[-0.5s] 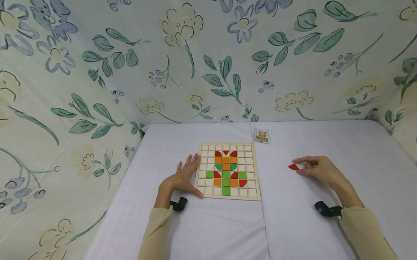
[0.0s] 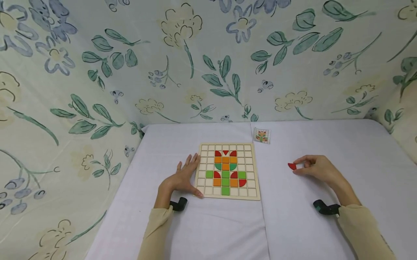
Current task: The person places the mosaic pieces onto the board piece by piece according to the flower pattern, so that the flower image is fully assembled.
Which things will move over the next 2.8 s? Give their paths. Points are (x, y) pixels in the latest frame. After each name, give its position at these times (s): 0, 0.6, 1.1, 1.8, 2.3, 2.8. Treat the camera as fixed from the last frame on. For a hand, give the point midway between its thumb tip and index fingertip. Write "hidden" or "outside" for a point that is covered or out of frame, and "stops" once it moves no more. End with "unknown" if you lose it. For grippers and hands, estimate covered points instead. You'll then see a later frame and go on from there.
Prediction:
red quarter-circle mosaic tile: (292, 166) (288, 164) (266, 167) (214, 180) (211, 181) hidden
right hand: (298, 169) (294, 166) (271, 169) (219, 182) (215, 184) unknown

